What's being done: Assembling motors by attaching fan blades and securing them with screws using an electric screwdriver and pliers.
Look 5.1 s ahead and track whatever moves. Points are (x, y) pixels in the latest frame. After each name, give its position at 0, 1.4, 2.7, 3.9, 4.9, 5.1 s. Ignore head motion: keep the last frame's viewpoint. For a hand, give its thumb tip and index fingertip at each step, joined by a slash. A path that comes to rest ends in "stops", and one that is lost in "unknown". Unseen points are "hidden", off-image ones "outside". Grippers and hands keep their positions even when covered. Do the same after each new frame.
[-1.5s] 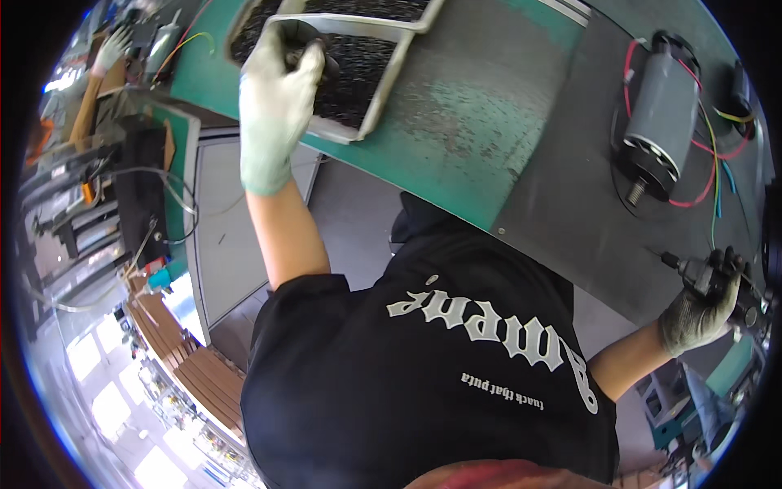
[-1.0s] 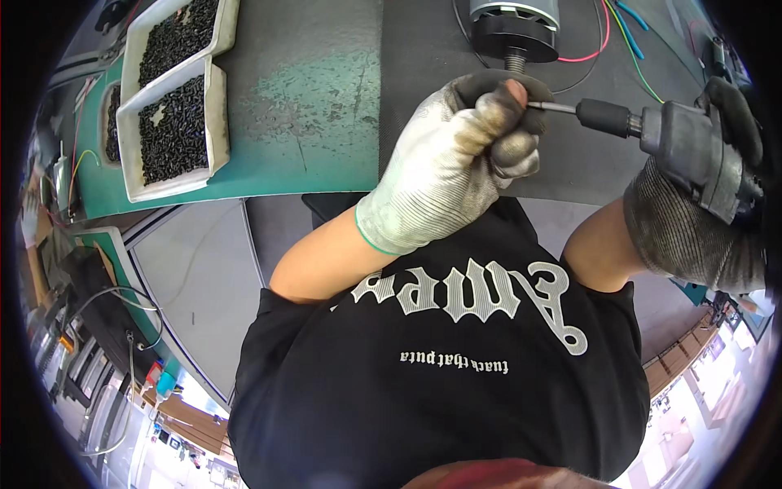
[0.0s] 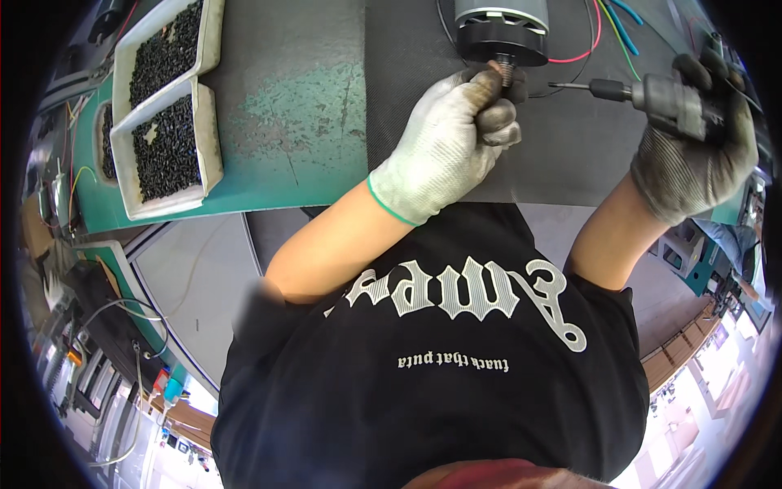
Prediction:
electric screwdriver: (672, 104) (727, 132) hidden hidden hidden hidden
blue-handled pliers: (621, 17) (621, 17) (678, 76) (637, 56) outside outside
gray motor with fan: (502, 17) outside (506, 0) (506, 0) outside outside
left hand: (491, 60)/(516, 76) (501, 73)/(490, 75) (98, 155)/(101, 151) outside outside outside

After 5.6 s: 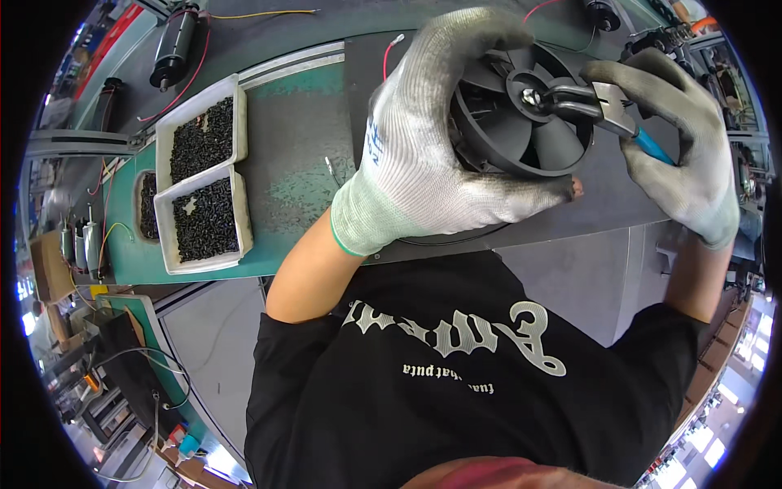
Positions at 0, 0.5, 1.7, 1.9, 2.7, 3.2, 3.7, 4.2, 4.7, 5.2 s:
electric screwdriver: (660, 43) (660, 43) (660, 43) (660, 43) (660, 43) (660, 43) (659, 54) (639, 94) (578, 92) (556, 99)
blue-handled pliers: (617, 114) (613, 50) (579, 93) (573, 100) stops
gray motor with fan: (519, 108) (513, 157) outside outside outside outside outside outside hidden hidden
gray motor with fan: (175, 46) (175, 46) (175, 46) (168, 46) (324, 7) (393, 71) (415, 77) stops
left hand: (571, 179)/(530, 39) (524, 255)/(513, 138) (207, 344)/(225, 327) (191, 285)/(199, 277) (179, 216)/(171, 202) (207, 116)/(201, 108) (201, 124)/(194, 114) (188, 125)/(186, 115) (283, 159)/(318, 137) (364, 151)/(383, 137)
right hand: (665, 160)/(626, 68) (596, 56)/(586, 22) outside (160, 85)/(174, 69) (351, 51)/(382, 40) (381, 169)/(394, 164) (651, 55)/(657, 47) (647, 77)/(647, 35) (639, 100)/(610, 32) (642, 119)/(608, 55)

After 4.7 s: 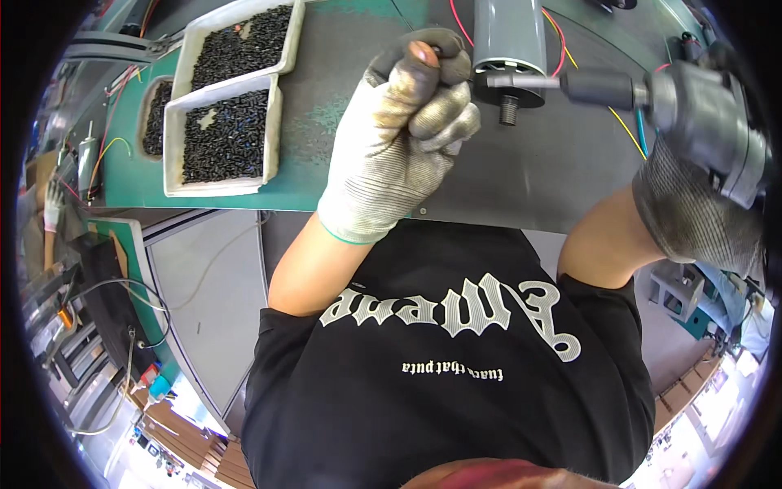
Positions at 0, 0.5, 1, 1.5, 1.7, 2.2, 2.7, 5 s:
electric screwdriver: (696, 112) (678, 109) (643, 136) (610, 103) (632, 110) (604, 98) (594, 91) (674, 168)
gray motor with fan: (508, 43) (508, 43) (510, 62) stops
left hand: (389, 53)/(437, 45) (486, 79)/(497, 75) (500, 100)/(519, 117) (501, 108)/(524, 122) (514, 115)/(524, 124) (506, 113)/(516, 111) (507, 107)/(514, 113) (521, 139)/(534, 137)
right hand: (733, 142)/(718, 77) (728, 157)/(714, 94) (715, 147)/(704, 97) (690, 110)/(675, 66) (700, 121)/(687, 80) (679, 94)/(658, 53) (655, 70)/(643, 34) unknown

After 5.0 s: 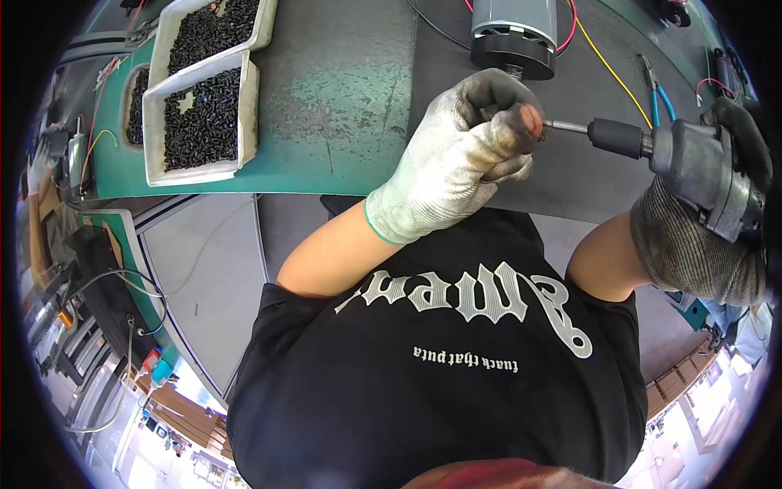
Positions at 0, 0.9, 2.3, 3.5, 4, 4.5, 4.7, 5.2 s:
electric screwdriver: (699, 169) (639, 81) hidden hidden hidden hidden hidden hidden
blue-handled pliers: (655, 88) (655, 88) (655, 88) (658, 88) (657, 86) (684, 87) (674, 93) (641, 86)
gray motor with fan: (513, 24) (513, 24) (509, 6) outside stops
left hand: (523, 116)/(539, 113) (511, 84)/(540, 123) (516, 95)/(499, 101) (144, 93)/(135, 89) (121, 103)/(124, 103) (119, 107)/(115, 95) (118, 115)/(115, 105) (585, 25)/(584, 9)

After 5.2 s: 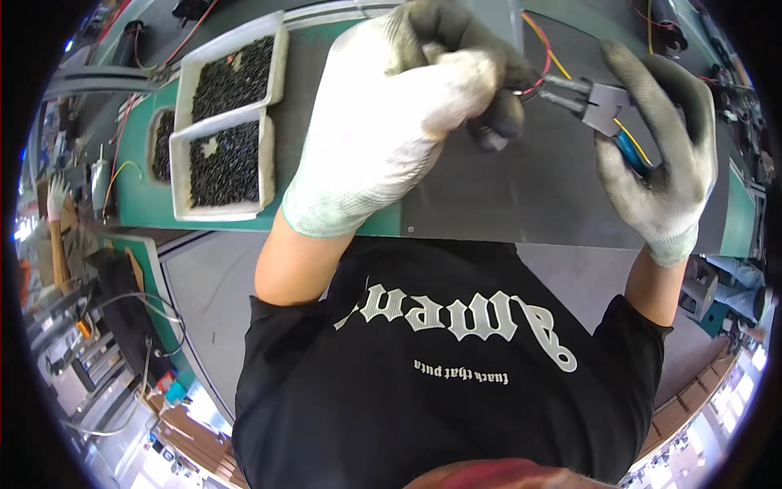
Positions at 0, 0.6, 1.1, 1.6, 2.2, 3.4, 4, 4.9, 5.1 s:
blue-handled pliers: (607, 112) (606, 95) (586, 82) (602, 19) (692, 70) (703, 140) (610, 76) (595, 74) (595, 74)
gray motor with fan: (499, 24) (499, 24) (499, 24) (499, 24) (503, 72) (582, 91) (535, 150) outside outside
left hand: (514, 88)/(517, 71) (508, 39)/(507, 44) (507, 42)/(508, 45) outside (585, 6)/outside (538, 191)/(598, 50) (532, 258)/(605, 83) (199, 251)/(191, 230) (168, 211)/(152, 223)
right hand: (609, 131)/(620, 56) (623, 119)/(600, 38) (607, 102)/(598, 38) (600, 39)/(595, 17) (682, 96)/(643, 18) (713, 203)/(686, 70) (601, 92)/(621, 65) outside outside

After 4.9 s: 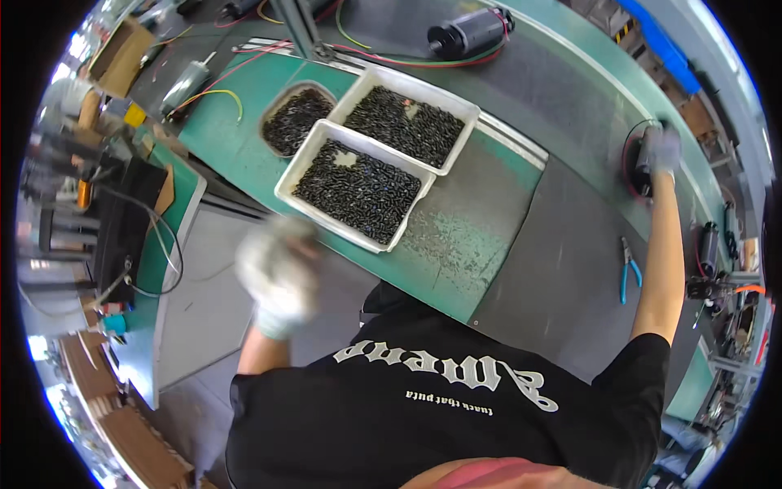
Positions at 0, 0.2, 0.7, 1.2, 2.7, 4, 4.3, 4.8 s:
electric screwdriver: (709, 290) (709, 290) (709, 290) (709, 290) (677, 313) (633, 306) (637, 301) (629, 292)
gray motor with fan: (470, 33) (470, 33) (484, 24) (566, 166) (587, 231) (574, 244) stops
left hand: (321, 250)/(311, 223) (240, 172)/(215, 169) (256, 156)/(224, 164) (248, 163)/(225, 164) (575, 263)/(590, 273) (562, 283)/(561, 288) stops
right hand: (649, 127)/(656, 121) (458, 58)/(455, 48) (454, 34)/(464, 35) (565, 230)/(570, 228) (714, 317)/(724, 295) (678, 304)/(677, 282) (675, 291)/(671, 271) (666, 273)/(658, 253)

